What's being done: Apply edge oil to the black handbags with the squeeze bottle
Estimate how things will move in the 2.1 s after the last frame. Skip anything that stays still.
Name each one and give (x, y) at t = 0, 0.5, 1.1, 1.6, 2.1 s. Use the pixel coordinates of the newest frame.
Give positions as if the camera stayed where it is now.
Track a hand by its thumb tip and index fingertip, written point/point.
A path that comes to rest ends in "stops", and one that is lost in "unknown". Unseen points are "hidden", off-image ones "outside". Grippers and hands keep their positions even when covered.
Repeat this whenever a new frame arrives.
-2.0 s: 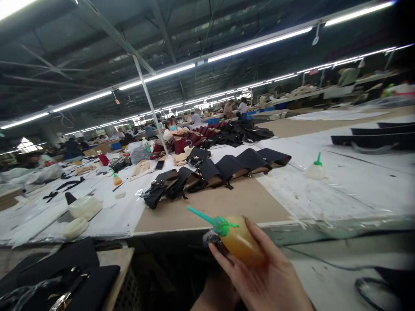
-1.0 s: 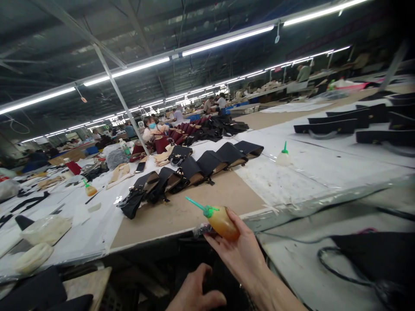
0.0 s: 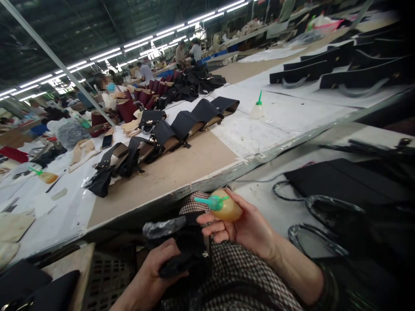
amber squeeze bottle with green nozzle: (224, 206) (236, 224) (240, 248) (265, 230) (244, 226)
black handbag with plastic-wrapped handles: (185, 251) (194, 255) (197, 257) (177, 249) (176, 270)
left hand: (187, 269)/(179, 275) (194, 273)/(194, 288) (198, 269)/(203, 278) (178, 253)/(177, 246) (154, 236)/(156, 230)
right hand: (224, 191)/(203, 208) (235, 212)/(224, 217) (238, 225)/(222, 244) (267, 212)/(240, 224) (245, 226)/(238, 204)

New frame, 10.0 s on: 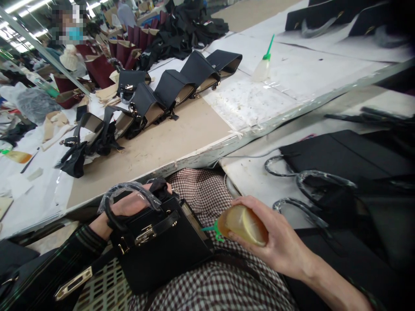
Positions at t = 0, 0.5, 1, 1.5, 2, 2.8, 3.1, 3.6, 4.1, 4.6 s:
amber squeeze bottle with green nozzle: (241, 225) (239, 228) (241, 204) (226, 204) (229, 208) (229, 222) (232, 223) (233, 230) (240, 257) (240, 234)
black handbag with plastic-wrapped handles: (161, 242) (160, 242) (163, 235) (166, 241) (165, 241) (161, 253) (162, 255) (162, 256) (163, 254) (164, 253)
left hand: (168, 194)/(173, 194) (169, 198)/(174, 197) (156, 230)/(163, 232) (149, 257)/(168, 258) (149, 259)/(167, 260) (145, 283)/(168, 286) (147, 283)/(169, 288) (151, 280)/(172, 286) (148, 276)/(172, 278) (150, 271)/(171, 276)
right hand: (231, 231)/(232, 205) (230, 235)/(229, 211) (234, 203)/(239, 190) (218, 206)/(224, 191) (222, 209)/(227, 195) (223, 219)/(227, 210) (227, 217)/(230, 213) (227, 225)/(228, 223) (234, 248)/(232, 246) (233, 231)/(237, 221)

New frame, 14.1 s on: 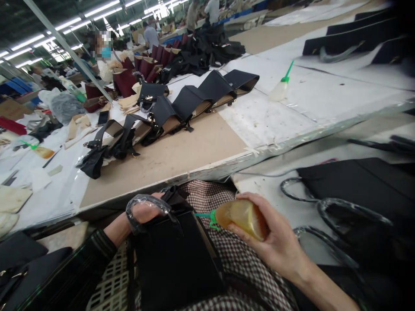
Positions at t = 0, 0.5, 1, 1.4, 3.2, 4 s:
amber squeeze bottle with green nozzle: (241, 219) (242, 225) (252, 238) (256, 250) hidden (269, 232)
black handbag with plastic-wrapped handles: (175, 257) (174, 259) (176, 256) (176, 258) (162, 201) (172, 241)
left hand: (171, 207)/(175, 207) (170, 209)/(174, 207) (173, 208)/(179, 209) (174, 211)/(179, 210) (167, 210)/(169, 208) (152, 226)/(158, 228)
right hand: (231, 224)/(238, 199) (232, 230)/(237, 204) (241, 244)/(242, 215) (248, 256)/(246, 227) unknown

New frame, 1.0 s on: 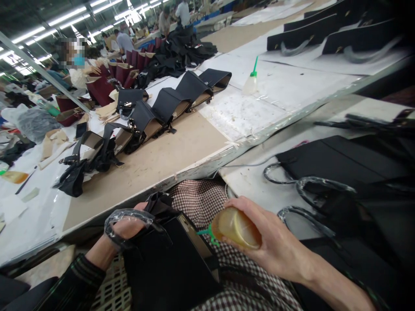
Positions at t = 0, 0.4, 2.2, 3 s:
amber squeeze bottle with green nozzle: (235, 228) (240, 239) hidden (251, 219)
black handbag with plastic-wrapped handles: (167, 262) (168, 264) (149, 208) (161, 247)
left hand: (160, 214)/(167, 213) (161, 216)/(167, 214) (154, 216)/(157, 214) (139, 236)/(146, 237)
right hand: (226, 236)/(223, 208) (234, 246)/(229, 219) unknown

